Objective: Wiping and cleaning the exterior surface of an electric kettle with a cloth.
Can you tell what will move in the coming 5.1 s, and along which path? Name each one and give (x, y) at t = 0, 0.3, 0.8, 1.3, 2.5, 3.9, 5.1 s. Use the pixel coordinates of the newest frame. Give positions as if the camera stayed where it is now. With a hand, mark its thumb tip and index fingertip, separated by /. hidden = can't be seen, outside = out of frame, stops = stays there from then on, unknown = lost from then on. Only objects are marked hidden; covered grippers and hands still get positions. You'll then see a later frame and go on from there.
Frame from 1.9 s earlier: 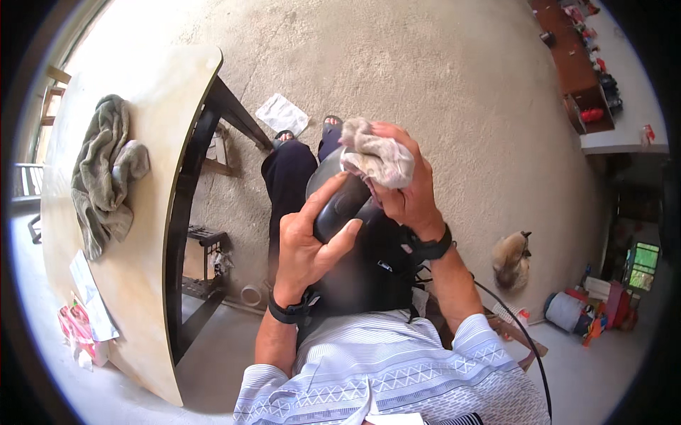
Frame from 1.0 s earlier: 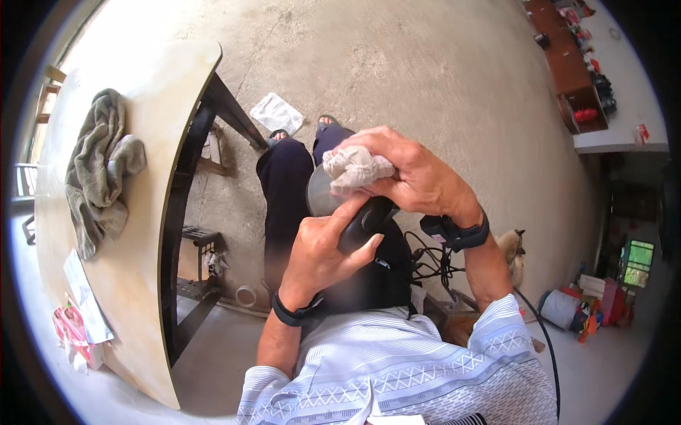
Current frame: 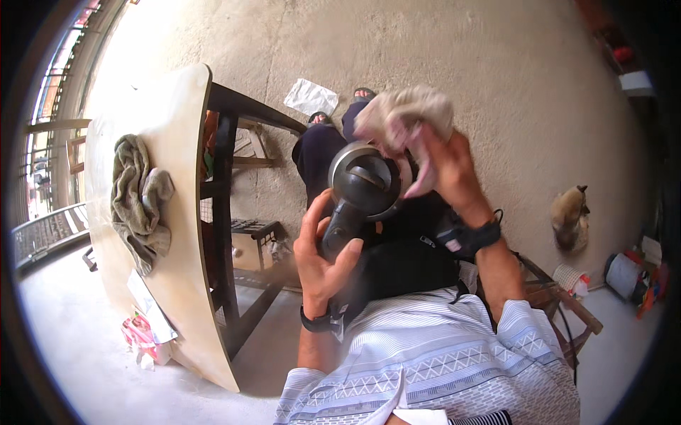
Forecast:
stainless steel electric kettle: (364, 185) (351, 217) (368, 187) (365, 209) (368, 191) (363, 191) (374, 186)
beige cloth with pink trim: (408, 122) (357, 169) (365, 101) (361, 157) (403, 141) (396, 148) (444, 95)
left hand: (358, 239)/(323, 189) (358, 237)/(320, 187) (367, 243)/(332, 189) (370, 244)/(334, 191) (374, 244)/(342, 191) (381, 240)/(348, 183) (367, 241)/(336, 187)
right hand: (417, 129)/(397, 119) (355, 189)/(347, 143) (363, 109)/(351, 102) (371, 181)/(354, 134) (397, 166)/(395, 141) (407, 175)/(385, 145) (441, 92)/(422, 87)

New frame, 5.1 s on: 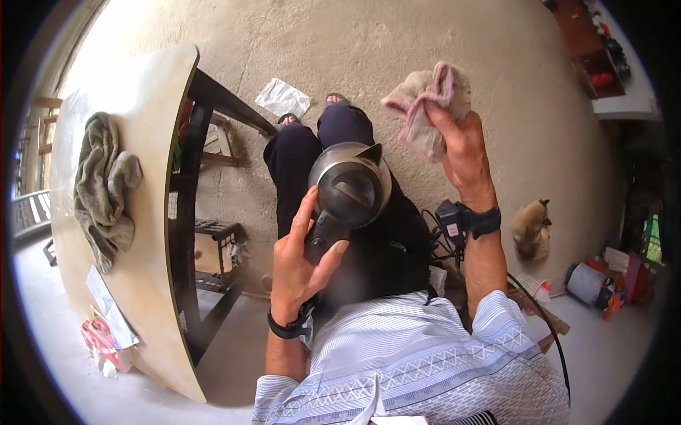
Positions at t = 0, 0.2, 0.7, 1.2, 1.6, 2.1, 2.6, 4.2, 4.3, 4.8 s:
stainless steel electric kettle: (349, 188) (342, 192) (315, 203) (320, 201) (319, 178) (278, 179) (299, 181) (310, 162) (305, 167) (304, 165)
beige cloth with pink trim: (429, 104) (378, 150) (352, 163) (362, 155) (407, 105) (365, 171) (347, 105) (344, 84) (337, 85) (340, 136)
left hand: (339, 244)/(311, 187) (344, 240)/(308, 181) (333, 234)/(284, 183) (334, 241)/(284, 192) (287, 221)/(281, 211) (233, 231)/(260, 229) (245, 236)/(272, 235) (272, 199)/(282, 199) (269, 199)/(278, 200) (269, 188)/(283, 192)
right hand: (427, 101)/(406, 95) (367, 164)/(363, 138) (348, 176)/(342, 147) (351, 163)/(340, 150) (405, 94)/(378, 102) (350, 191)/(346, 135) (339, 110)/(319, 118) (342, 109)/(325, 102) (335, 120)/(324, 112) (327, 153)/(331, 105)

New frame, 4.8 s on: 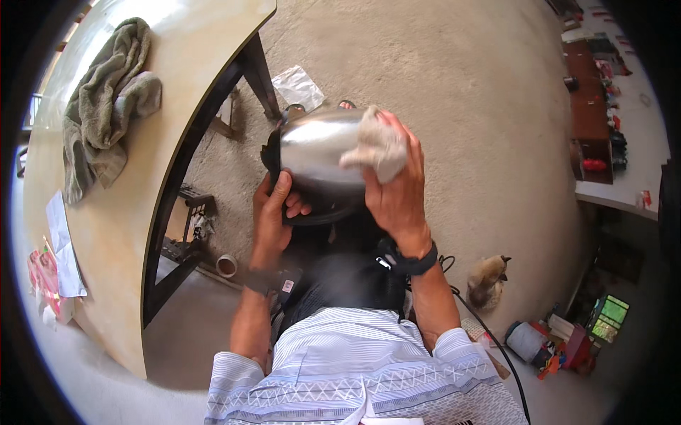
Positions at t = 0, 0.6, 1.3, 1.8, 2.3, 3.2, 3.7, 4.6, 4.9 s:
stainless steel electric kettle: (325, 159) (319, 156) (330, 154) (320, 150) (317, 144) (324, 163) (336, 166) (353, 174) (353, 173)
beige cloth with pink trim: (377, 147) (371, 154) (381, 84) (355, 176) (362, 141) (367, 178) (375, 101) (416, 138) (374, 104)
left hand: (283, 170)/(293, 178) (276, 163)/(287, 170) (280, 160)/(290, 167) (273, 154)/(287, 159) (285, 157)/(293, 164) (290, 185)/(296, 186) (299, 199)/(294, 183) (321, 230)/(295, 171) (318, 229)/(300, 168)
right hand: (357, 157)/(381, 115) (354, 162)/(379, 121) (369, 101)/(358, 103) (352, 181)/(371, 140) (346, 159)/(367, 108) (363, 190)/(383, 139) (369, 117)/(359, 122) (402, 151)/(392, 138) (372, 125)/(356, 116)

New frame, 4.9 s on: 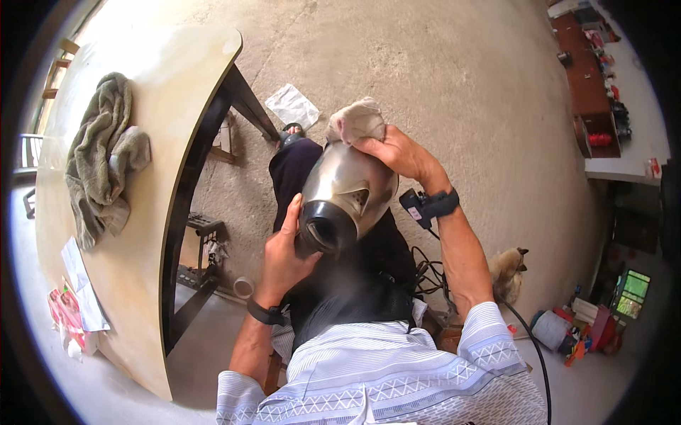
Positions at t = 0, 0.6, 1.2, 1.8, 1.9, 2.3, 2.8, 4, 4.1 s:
stainless steel electric kettle: (347, 193) (355, 191) (336, 199) (344, 200) (343, 200) (336, 201) (340, 207) (314, 204) (313, 202)
beige cloth with pink trim: (358, 122) (415, 133) (405, 204) (356, 120) (361, 125) (404, 206) (361, 136) (373, 220) (375, 213)
left hand: (321, 251)/(293, 196) (292, 228)/(309, 174) (301, 218)/(306, 172) (300, 219)/(303, 177) (300, 218)/(303, 176) (301, 220)/(308, 174) (295, 224)/(301, 182) (291, 208)/(268, 161) (290, 209)/(267, 162)
right hand: (357, 145)/(342, 136) (401, 151)/(387, 138) (379, 215)/(388, 172) (353, 146)/(336, 142) (358, 152)/(342, 145) (377, 213)/(390, 171) (357, 163)/(340, 155) (350, 226)/(362, 184) (348, 221)/(359, 179)

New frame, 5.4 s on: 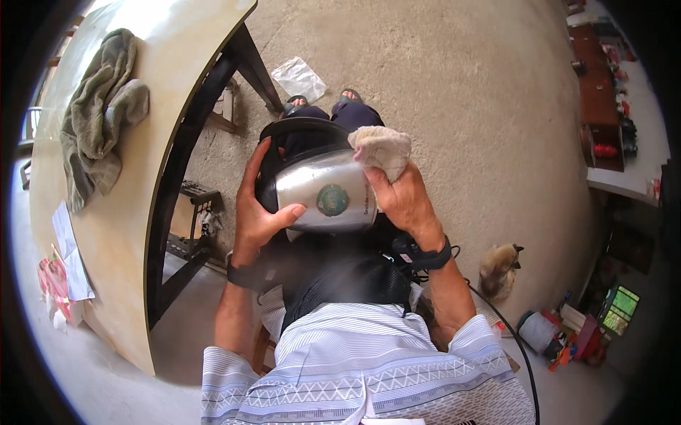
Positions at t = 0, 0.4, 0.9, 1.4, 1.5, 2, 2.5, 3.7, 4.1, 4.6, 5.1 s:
stainless steel electric kettle: (325, 187) (323, 178) (321, 179) (316, 178) (321, 178) (320, 172) (325, 170) (326, 170) (308, 168) (325, 166) (350, 144)
beige cloth with pink trim: (381, 149) (365, 224) (379, 141) (366, 156) (366, 137) (352, 216) (386, 111) (353, 126) (327, 192) (327, 119) (280, 183)
left hand: (306, 208)/(269, 139) (302, 190)/(267, 130) (305, 187)/(270, 127) (308, 186)/(271, 125) (308, 186)/(271, 125) (299, 172)/(273, 121) (296, 163)/(271, 117) (302, 158)/(274, 116) (299, 152)/(276, 117) (287, 134)/(277, 118) (265, 137)/(274, 118)
right hand: (361, 173)/(365, 147) (347, 235)/(375, 185) (356, 162)/(360, 138) (346, 179)/(344, 148) (352, 161)/(348, 141) (343, 219)/(359, 173) (372, 135)/(370, 123) (350, 124)/(346, 122) (321, 213)/(321, 167) (315, 140)/(329, 119) (290, 199)/(276, 153)

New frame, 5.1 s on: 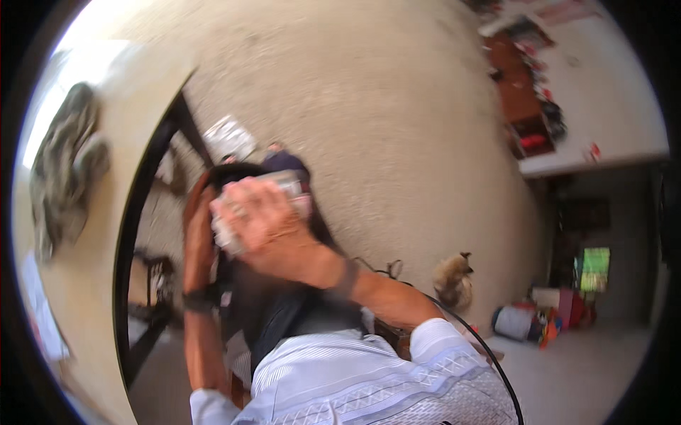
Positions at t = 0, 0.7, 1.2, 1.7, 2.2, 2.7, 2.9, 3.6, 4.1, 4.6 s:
stainless steel electric kettle: (282, 189) (262, 180) (253, 167) (262, 196) (263, 196) (260, 186) (256, 178) (263, 184) (284, 190) (288, 193)
beige cloth with pink trim: (226, 228) (228, 195) (237, 212) (291, 205) (283, 171) (274, 217) (272, 205) (283, 190) (310, 169) (313, 157)
left hand: (208, 190)/(214, 173) (204, 202)/(205, 174) (239, 198)/(240, 173) (260, 186)/(248, 162) (256, 181)/(242, 158) (264, 178)/(249, 156) (259, 175)/(245, 153) (263, 171)/(249, 149) (275, 164)/(267, 141) (265, 165)/(263, 143)
right hand: (236, 243)/(219, 201) (219, 206)/(232, 171) (241, 221)/(241, 178) (276, 214)/(283, 175) (266, 183)/(278, 150) (266, 229)/(276, 182) (267, 215)/(271, 168) (276, 203)/(281, 154) (299, 181)/(307, 142) (299, 170)/(302, 133)

